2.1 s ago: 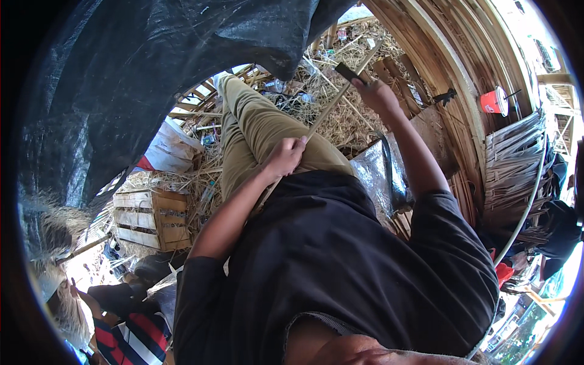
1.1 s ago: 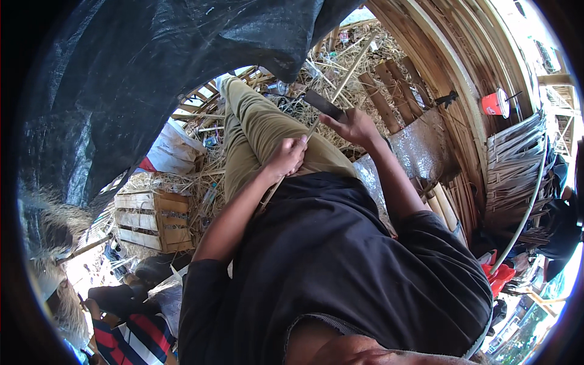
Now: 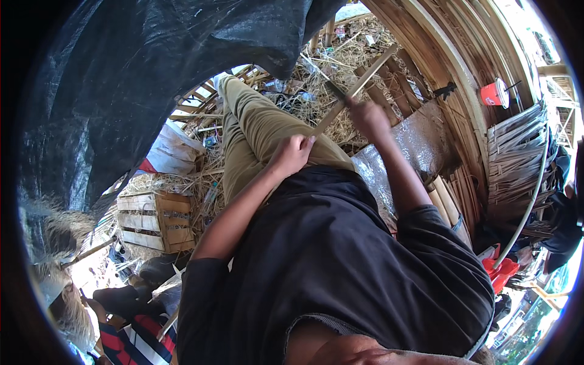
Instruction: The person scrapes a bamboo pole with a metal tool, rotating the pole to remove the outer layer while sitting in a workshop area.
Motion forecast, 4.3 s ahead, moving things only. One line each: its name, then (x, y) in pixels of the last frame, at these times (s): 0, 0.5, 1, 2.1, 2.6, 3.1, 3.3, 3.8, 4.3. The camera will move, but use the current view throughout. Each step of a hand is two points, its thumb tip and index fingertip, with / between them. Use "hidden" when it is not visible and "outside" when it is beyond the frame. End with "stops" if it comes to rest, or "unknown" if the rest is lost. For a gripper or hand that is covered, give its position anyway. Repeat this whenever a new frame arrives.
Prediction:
long thin bamboo strip: (308, 141) (306, 140) (293, 135) (276, 127) (300, 104) (316, 107) (307, 104) (297, 96) (306, 100)
metal-handled scraping knife: (349, 101) (337, 113) (366, 90) (353, 85) (361, 89) (362, 68) (351, 59) (367, 19) (357, 35)
left hand: (311, 139)/(301, 150) (310, 137)/(301, 152) (297, 126)/(295, 143) (278, 105)/(290, 128) (313, 74)/(322, 92) (335, 68)/(334, 89) (326, 64)/(323, 87) (316, 47)/(318, 70) (328, 52)/(325, 76)
right hand: (347, 102)/(359, 118) (326, 112)/(344, 127) (358, 84)/(358, 98) (346, 83)/(340, 89) (358, 96)/(364, 92) (357, 69)/(363, 64) (349, 63)/(356, 54) (363, 22)/(369, 19) (367, 27)/(372, 16)

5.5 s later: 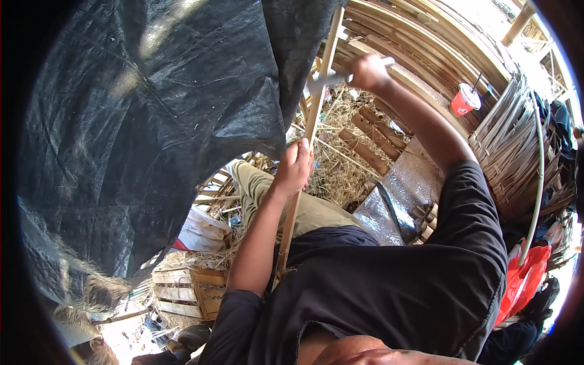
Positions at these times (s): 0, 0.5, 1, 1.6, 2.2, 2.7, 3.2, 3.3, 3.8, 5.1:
long thin bamboo strip: (300, 178) (303, 179) (304, 175) (298, 185) (295, 180) (314, 182) (314, 183) (315, 181) (305, 181) (312, 202)
metal-handled scraping knife: (348, 77) (368, 29) (376, 49) (352, 69) (380, 9) (372, 102) (359, 84) (355, 89) (340, 92) (359, 89)
left hand: (305, 139)/(311, 157) (309, 142)/(313, 161) (308, 140)/(314, 160) (306, 136)/(313, 154) (302, 138)/(310, 155) (320, 139)/(326, 157) (322, 143)/(328, 160) (325, 141)/(330, 158) (313, 141)/(320, 156) (317, 126)/(328, 140)
right hand: (344, 70)/(349, 68) (361, 36)/(367, 37) (370, 53)/(375, 57) (345, 70)/(352, 72) (379, 15)/(386, 18) (366, 103)/(368, 103) (356, 81)/(360, 84) (363, 81)/(366, 82) (347, 96)/(346, 92) (347, 92)/(349, 84)

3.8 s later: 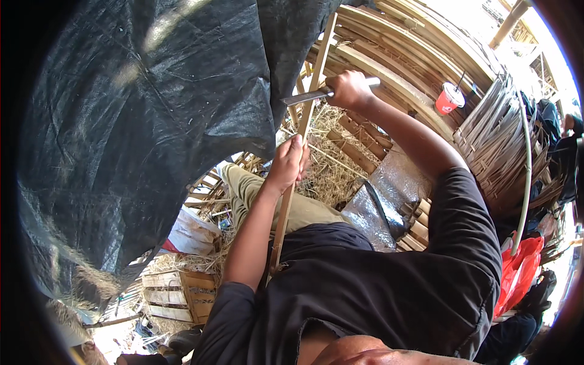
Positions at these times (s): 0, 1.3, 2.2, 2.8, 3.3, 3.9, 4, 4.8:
long thin bamboo strip: (293, 174) (300, 198) (311, 189) (292, 191) (290, 201) (291, 190) (297, 197) (310, 199)
metal-handled scraping knife: (327, 92) (345, 90) (344, 84) (329, 131) (343, 148) (351, 146) (342, 148) (347, 148)
left hand: (300, 136)/(307, 151) (304, 122)/(314, 136) (315, 113)/(325, 120) (295, 133)/(302, 148) (296, 154)/(302, 171) (295, 162)/(303, 177) (303, 165)/(309, 180) (318, 172)/(321, 188)
right hand: (332, 95)/(332, 92) (333, 92)/(335, 86) (331, 91)/(338, 96) (313, 136)/(319, 145) (326, 147)/(334, 158) (341, 156)/(345, 151) (337, 156)/(342, 146) (336, 151)/(343, 161)

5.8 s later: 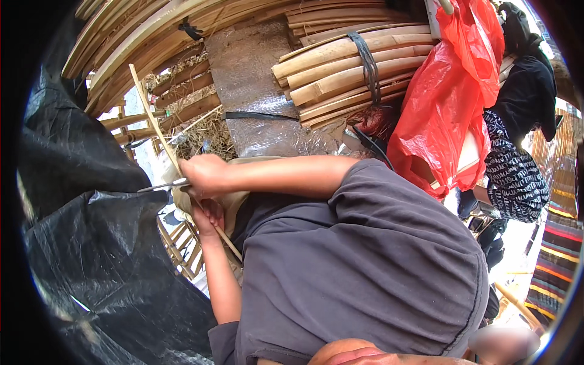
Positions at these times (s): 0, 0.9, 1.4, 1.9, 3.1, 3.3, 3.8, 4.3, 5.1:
long thin bamboo strip: (206, 215) (218, 211) (218, 209) (223, 210) (219, 207) (219, 207) (220, 214) (217, 216) (214, 218)
metal-handled scraping knife: (180, 182) (197, 109) (180, 138) (188, 146) (184, 144) (190, 144) (178, 126) (191, 157) (188, 158)
left hand: (191, 195)/(204, 203) (199, 189)/(215, 193) (197, 192)/(215, 195) (200, 190)/(219, 199) (197, 192)/(214, 193) (199, 189)/(215, 191) (205, 195)/(217, 200) (214, 200)/(209, 202) (208, 201)/(206, 201)
right hand: (195, 187)/(194, 174) (192, 123)/(207, 118) (180, 155)/(196, 143) (188, 159)/(202, 156) (178, 155)/(199, 148) (184, 154)/(204, 139) (177, 134)/(187, 116) (189, 171)/(197, 144) (186, 169)/(205, 149)

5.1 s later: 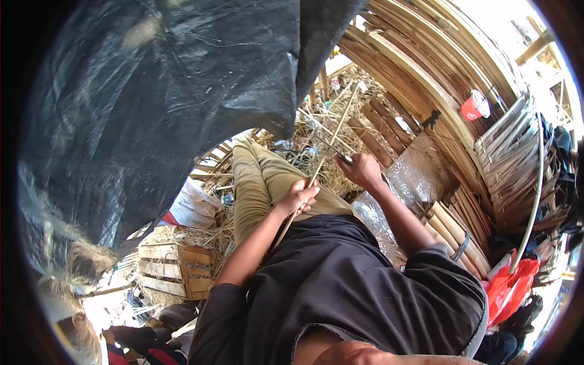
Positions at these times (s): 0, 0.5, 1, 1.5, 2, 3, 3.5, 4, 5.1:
long thin bamboo strip: (302, 198) (310, 195) (304, 195) (297, 210) (309, 215) (321, 213) (308, 192) (308, 179) (338, 195)
metal-handled scraping knife: (345, 157) (359, 151) (354, 154) (345, 154) (356, 160) (378, 166) (355, 137) (349, 106) (404, 112)
left hand: (319, 189)/(315, 187) (327, 187)/(322, 182) (323, 196)/(318, 183) (308, 215)/(300, 194) (315, 217)/(314, 215) (346, 181)/(349, 190) (316, 169)/(320, 185) (313, 157)/(319, 175) (310, 190)/(309, 176)
right hand: (337, 159)/(355, 170) (345, 149)/(347, 162) (336, 157)/(341, 166) (327, 159)/(330, 167) (336, 165)/(340, 173) (353, 163)/(355, 173) (347, 139)/(361, 142) (346, 98)/(361, 100) (396, 106)/(386, 103)

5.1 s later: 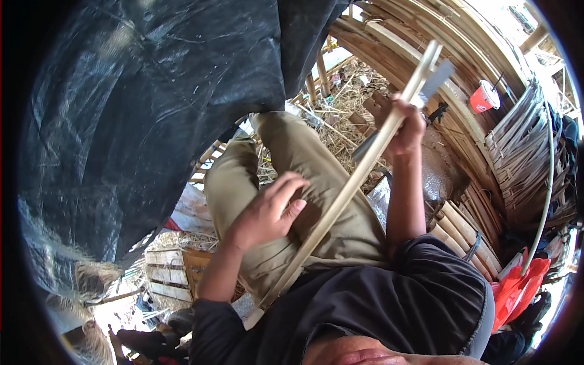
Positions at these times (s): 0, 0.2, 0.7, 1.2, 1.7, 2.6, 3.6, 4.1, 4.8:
long thin bamboo strip: (339, 203) (359, 209) (339, 226) (341, 225) (334, 202) (312, 186) (317, 162) (303, 152) (273, 161)
metal-handled scraping knife: (408, 108) (428, 118) (420, 117) (418, 119) (409, 110) (369, 109) (360, 104) (374, 70) (321, 47)
left hand: (308, 201)/(307, 184) (319, 201)/(324, 180) (280, 254)/(297, 233) (229, 229)/(232, 209) (215, 259)/(219, 145) (310, 144)/(323, 129) (325, 127)/(330, 145) (305, 114)/(313, 132) (336, 137)/(366, 148)
right hand: (399, 101)/(387, 98) (427, 111)/(416, 105) (418, 107)/(407, 100) (417, 110)/(406, 103) (392, 109)/(378, 101) (346, 109)/(340, 110) (352, 110)/(364, 102) (389, 48)/(366, 61) (297, 28)/(300, 38)

